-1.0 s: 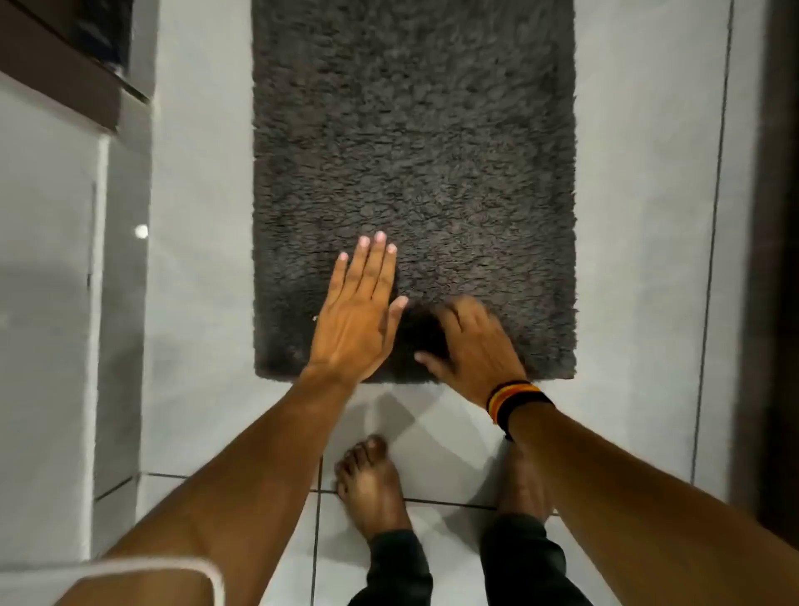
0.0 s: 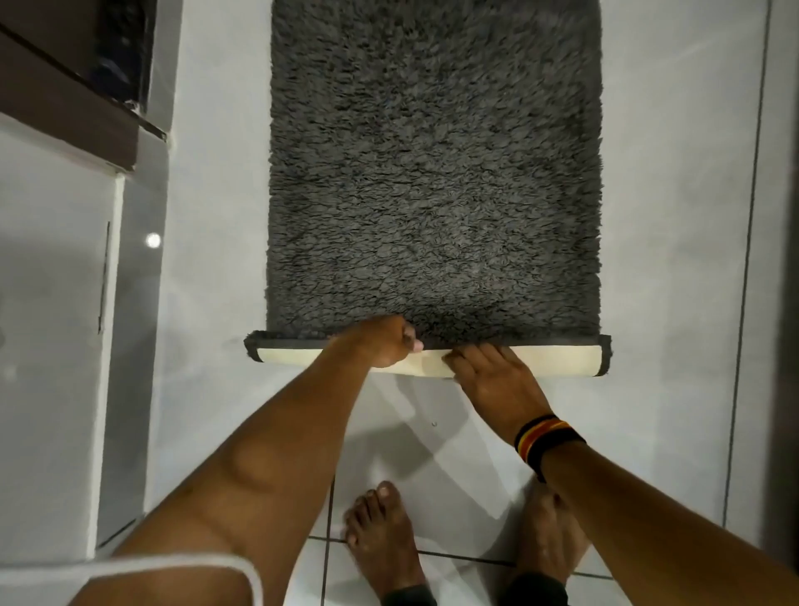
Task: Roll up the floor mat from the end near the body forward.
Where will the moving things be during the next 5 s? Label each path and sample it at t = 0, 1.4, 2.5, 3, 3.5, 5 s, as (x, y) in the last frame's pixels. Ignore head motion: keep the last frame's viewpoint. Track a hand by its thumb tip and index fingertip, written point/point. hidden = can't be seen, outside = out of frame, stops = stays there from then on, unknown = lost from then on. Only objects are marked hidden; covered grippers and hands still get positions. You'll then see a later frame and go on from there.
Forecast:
dark gray shaggy floor mat with cream backing: (433, 187) (425, 87) outside outside outside outside
left hand: (420, 342)/(406, 348) (429, 300)/(412, 255) (431, 113)/(414, 86) (434, 53)/(411, 23) outside outside
right hand: (468, 383)/(456, 362) (451, 261)/(470, 213) (457, 150)/(485, 114) (477, 68)/(500, 21) (479, 5)/outside outside

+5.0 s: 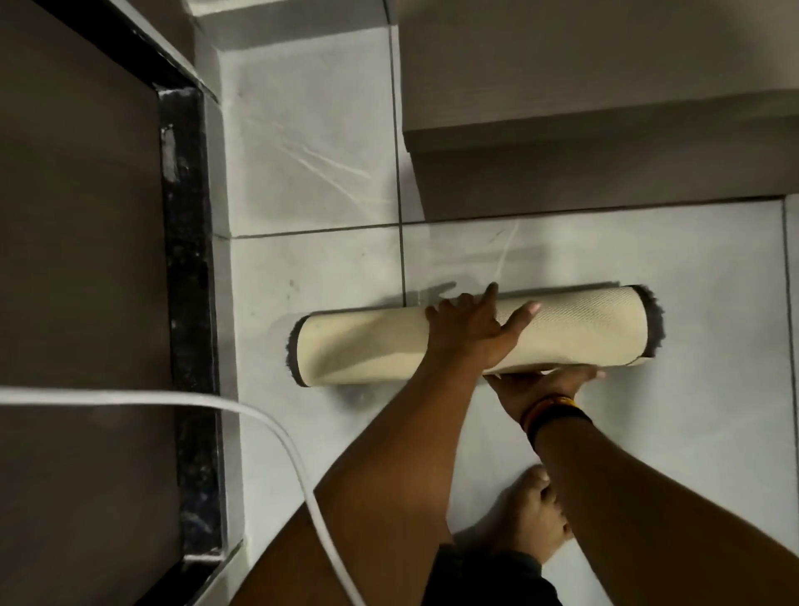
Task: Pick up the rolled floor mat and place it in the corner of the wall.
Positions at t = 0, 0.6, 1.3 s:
dark gray shaggy floor mat with cream backing: (474, 335) (285, 309) outside
left hand: (532, 305)/(491, 290) (107, 201)/(286, 250) outside
right hand: (603, 356)/(528, 341) (467, 230)/(360, 266) outside

